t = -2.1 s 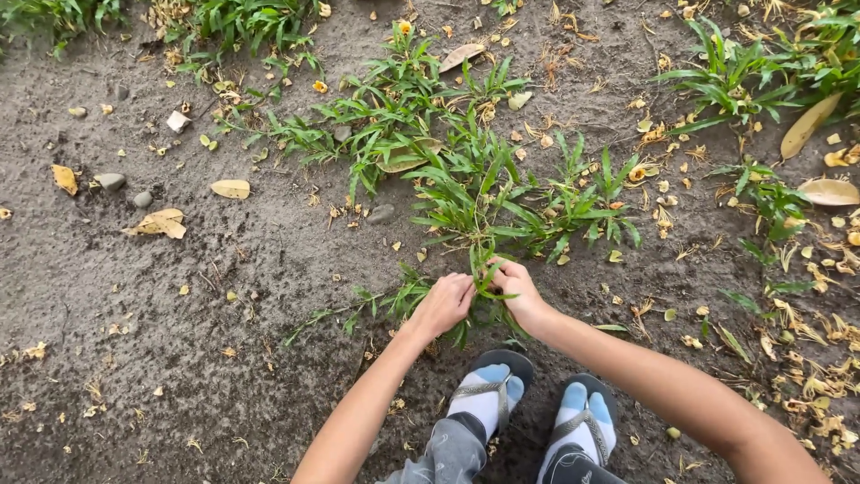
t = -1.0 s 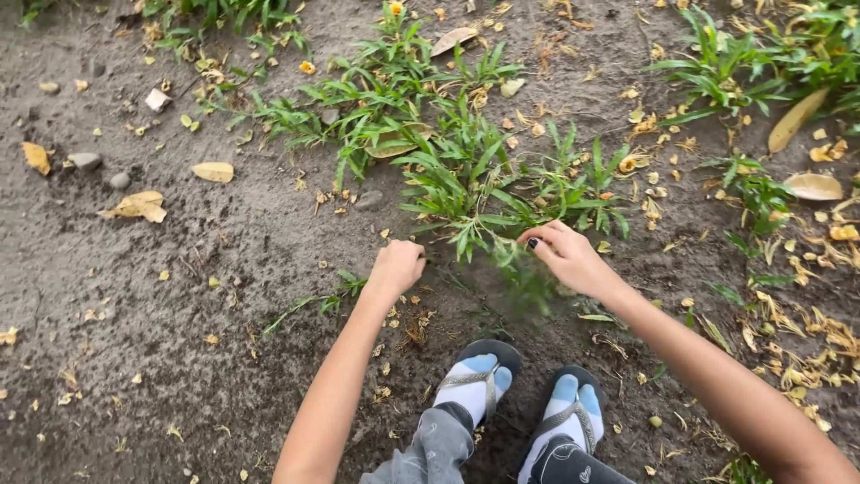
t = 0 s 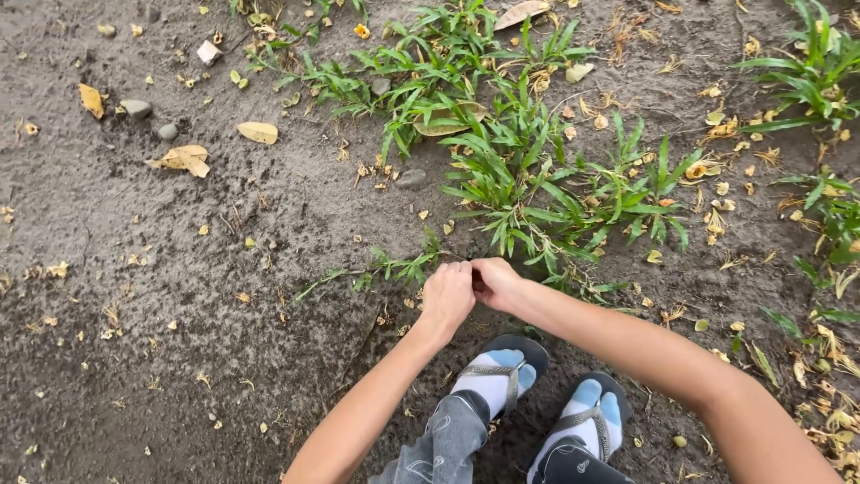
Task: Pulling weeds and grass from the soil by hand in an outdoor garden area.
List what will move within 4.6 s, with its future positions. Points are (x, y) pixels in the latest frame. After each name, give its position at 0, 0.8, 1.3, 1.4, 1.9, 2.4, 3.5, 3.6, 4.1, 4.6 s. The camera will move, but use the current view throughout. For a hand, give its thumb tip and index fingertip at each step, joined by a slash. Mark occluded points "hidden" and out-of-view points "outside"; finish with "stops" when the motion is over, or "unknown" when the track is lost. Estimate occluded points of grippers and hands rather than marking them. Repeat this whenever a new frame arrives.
leafy grass clump: (544, 276) (566, 274) (551, 285) (543, 291) (532, 291) (551, 268) (556, 269) (566, 267) (677, 331) (825, 477)
thin grass runner: (383, 269) (365, 271) (371, 272) (371, 269) (371, 276) (466, 278) hidden hidden hidden hidden
left hand: (463, 279)/(465, 275) (456, 252)/(456, 246) (452, 259)/(455, 259) (451, 261)/(456, 260) (438, 284)/(447, 282) (577, 286)/(583, 290) (489, 239)/(491, 227) (507, 235)/(506, 226) (666, 257)/(722, 212) (794, 397)/(852, 399)
right hand: (466, 264)/(463, 266) (571, 251)/(559, 248) (544, 263)/(531, 265) (526, 272)/(515, 275) (492, 283)/(483, 290) (532, 243)/(515, 259) (552, 245)/(557, 253) (580, 246)/(582, 254) (713, 322)/(712, 337) outside

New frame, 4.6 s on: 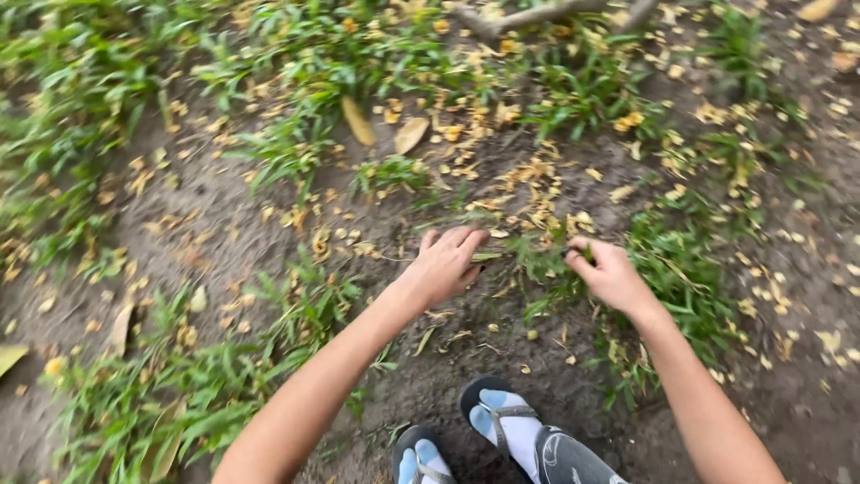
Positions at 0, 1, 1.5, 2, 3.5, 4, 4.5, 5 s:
leafy grass clump: (548, 266) (652, 275) (652, 275) (652, 275) hidden hidden hidden hidden
left hand: (478, 270)/(487, 237) (451, 283)/(460, 266) (380, 292)/(371, 263) (346, 328)/(333, 300) (320, 345)/(302, 328) (331, 339)/(331, 342) (335, 337)/(340, 342) (334, 343)/(342, 348)
right hand: (569, 263)/(567, 261) (464, 275)/(463, 262) (460, 283)/(454, 270) (395, 303)/(383, 291) (352, 326)/(356, 325) (333, 329)/(324, 314) (338, 328)/(338, 321) (354, 333)/(359, 331)

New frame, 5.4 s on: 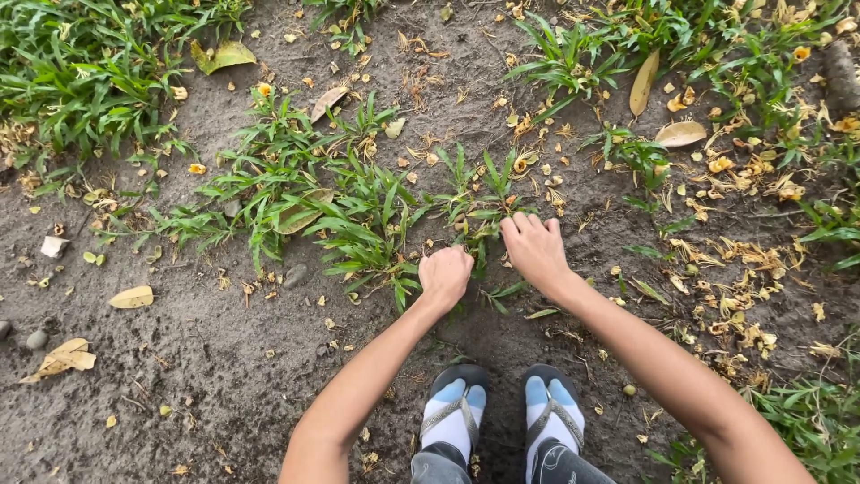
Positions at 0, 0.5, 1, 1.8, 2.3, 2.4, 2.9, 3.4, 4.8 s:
broad-bladed grass tuft: (490, 208) (470, 218) (477, 217) (482, 213) (489, 219) (491, 220) (499, 218) (468, 222) (481, 225)
left hand: (464, 259)/(462, 267) (433, 230)/(441, 244) (460, 244)/(451, 243) (466, 246)/(460, 246) (468, 236)/(469, 239) (472, 236)/(471, 239) (488, 233)/(490, 228) (452, 236)/(459, 236) (475, 259)/(471, 260)
right hand: (505, 233)/(508, 232) (510, 204)/(507, 198) (511, 215)/(514, 222) (513, 220)/(516, 233) (522, 223)/(519, 231) (538, 227)/(533, 240) (484, 271)/(483, 242) (496, 225)/(508, 204) (513, 215)/(507, 225)

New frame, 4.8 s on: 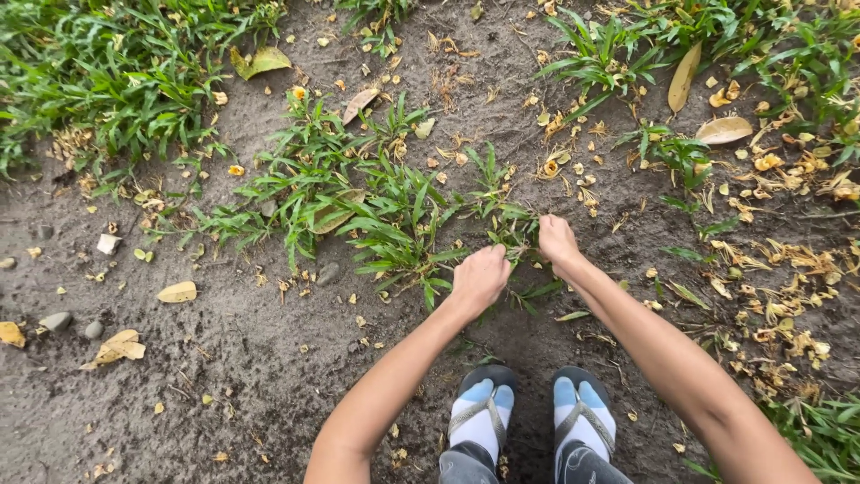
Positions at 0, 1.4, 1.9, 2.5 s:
broad-bladed grass tuft: (513, 231) (531, 239) stops
left hand: (506, 265)/(502, 266) (512, 228)/(506, 217) (527, 234)/(516, 220) (534, 225)/(527, 229)
right hand: (546, 220)/(538, 229) (590, 239)/(580, 241) (565, 243)/(561, 255) (555, 231)/(553, 241)

